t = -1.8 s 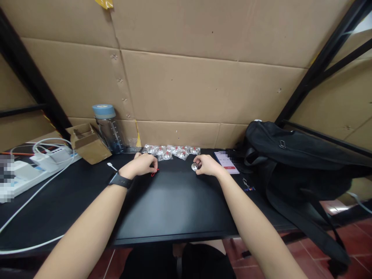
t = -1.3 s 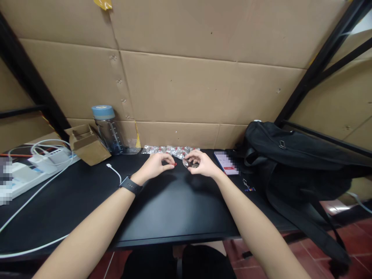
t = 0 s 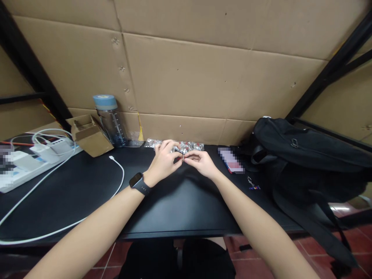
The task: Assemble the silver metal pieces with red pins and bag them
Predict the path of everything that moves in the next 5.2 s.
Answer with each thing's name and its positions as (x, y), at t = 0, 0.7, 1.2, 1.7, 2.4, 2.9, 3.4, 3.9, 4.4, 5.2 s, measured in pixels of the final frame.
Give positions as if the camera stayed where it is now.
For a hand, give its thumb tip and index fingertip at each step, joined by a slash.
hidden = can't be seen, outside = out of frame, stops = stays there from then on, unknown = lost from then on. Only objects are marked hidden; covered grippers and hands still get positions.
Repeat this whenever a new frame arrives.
silver metal disc: (184, 153) (187, 167) stops
silver metal disc: hidden hidden (200, 164) (200, 165) (185, 155) stops
small red pin: (183, 157) (185, 162) (186, 166) (186, 166) hidden hidden hidden hidden hidden hidden
small red pin: hidden (156, 167) (161, 166) (172, 158) (181, 155) (182, 155) (183, 155) (184, 155) (184, 155) hidden
left hand: (182, 159)/(182, 159) (149, 164)/(160, 165) (161, 167)/(161, 167) (172, 160)/(171, 161) (182, 155)/(182, 156) stops
right hand: (186, 161)/(185, 158) (190, 163)/(190, 165) (200, 169)/(196, 161) (203, 171)/(197, 163) (184, 163)/(186, 150) (184, 162)/(186, 151) (184, 163)/(185, 152) (184, 163)/(185, 153) stops

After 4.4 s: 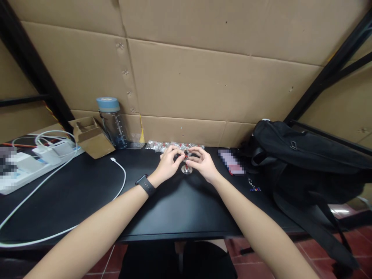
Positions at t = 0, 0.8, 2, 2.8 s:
right hand: (187, 164)/(190, 152) (186, 165)/(189, 153) (190, 163)/(190, 152) (191, 160)/(191, 163)

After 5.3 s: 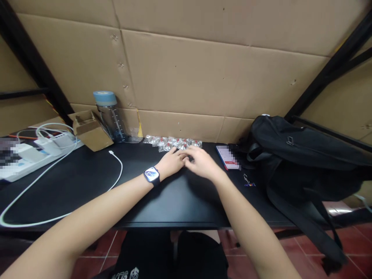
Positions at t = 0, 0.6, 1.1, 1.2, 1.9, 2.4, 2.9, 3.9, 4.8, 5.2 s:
silver metal disc: hidden hidden hidden hidden hidden hidden (184, 163) (181, 148) stops
silver metal disc: hidden (197, 164) (196, 164) (196, 164) (195, 165) (198, 166) (202, 167) (192, 147) (185, 150) (184, 149)
small red pin: hidden (196, 160) (196, 160) (197, 160) (197, 162) (200, 163) (204, 164) hidden hidden (188, 152)
left hand: (184, 162)/(184, 161) (184, 163)/(184, 162) (184, 162)/(183, 162) (183, 161)/(182, 161) (184, 162)/(183, 164) (183, 159)/(181, 162) (184, 159)/(182, 160) (179, 149)/(179, 147) stops
right hand: (187, 162)/(180, 155) (162, 182)/(173, 179) (177, 173)/(175, 174) (186, 164)/(181, 166) (199, 163)/(195, 164) (202, 165)/(200, 166) (207, 166)/(205, 168) (188, 148)/(189, 149) (186, 149)/(184, 142) (184, 154)/(184, 143)

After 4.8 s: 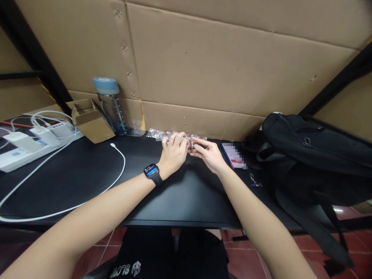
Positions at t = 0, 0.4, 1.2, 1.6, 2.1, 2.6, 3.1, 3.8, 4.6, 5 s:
silver metal disc: (189, 146) (189, 145) (203, 144) (203, 145) (203, 146) (204, 151) (204, 159) (199, 160) (193, 163) (189, 162)
silver metal disc: (193, 146) (192, 145) (203, 144) (203, 145) (203, 146) (204, 151) (204, 159) (199, 160) (193, 163) (189, 162)
small red pin: hidden (196, 149) (204, 146) (204, 147) (205, 148) (206, 152) (203, 159) hidden hidden hidden
small clear plastic bag: (137, 131) (137, 131) (137, 131) (137, 132) (139, 148) (182, 159) (192, 160) (189, 159) (187, 160) (185, 160)
left hand: (187, 146)/(187, 143) (187, 146)/(187, 143) (174, 150)/(168, 137) (152, 142)/(143, 136) (170, 160)/(163, 159) (179, 162)/(177, 160) (187, 172)/(195, 165) (186, 174)/(196, 169) (188, 176)/(198, 171) (188, 176)/(197, 170)
right hand: (195, 146)/(191, 138) (193, 151)/(191, 139) (200, 150)/(198, 141) (199, 151)/(198, 142) (200, 151)/(197, 143) (202, 155)/(197, 148) (203, 169)/(198, 161) (198, 168)/(198, 161) (197, 166)/(198, 162) (193, 163)/(197, 155)

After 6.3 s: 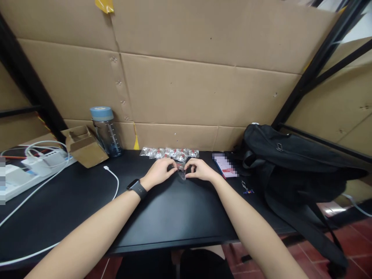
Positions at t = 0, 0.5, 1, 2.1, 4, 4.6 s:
small clear plastic bag: (181, 170) (181, 163) (183, 167) (190, 164) (190, 161) (190, 161)
left hand: (177, 169)/(177, 170) (175, 166)/(173, 162) (177, 168)/(179, 166) (181, 174)/(177, 177) (166, 187)/(163, 185) (181, 174)/(182, 177)
right hand: (186, 176)/(185, 171) (188, 167)/(189, 167) (189, 170)/(182, 167) (196, 165)/(193, 158) (155, 188)/(152, 190) (188, 168)/(186, 171)

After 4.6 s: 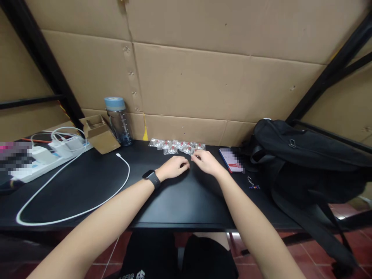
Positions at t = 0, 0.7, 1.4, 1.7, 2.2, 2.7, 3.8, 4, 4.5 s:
clear bag of silver and red parts: (170, 150) (173, 151) (183, 164) (183, 159) (187, 156) (187, 155) (185, 159) (187, 156) (192, 149)
left hand: (188, 166)/(189, 168) (175, 159)/(177, 151) (182, 169)/(184, 160) (185, 164)/(186, 155) (185, 157)/(184, 148) (185, 158)/(186, 152) (184, 151)/(184, 148) (184, 153)/(183, 144) (185, 164)/(190, 154)
right hand: (195, 160)/(192, 163) (205, 158)/(201, 153) (187, 170)/(184, 159) (187, 163)/(188, 161) (192, 155)/(194, 155) (193, 157)/(190, 156) (189, 157)/(187, 158) (192, 153)/(190, 151) (192, 156)/(196, 146)

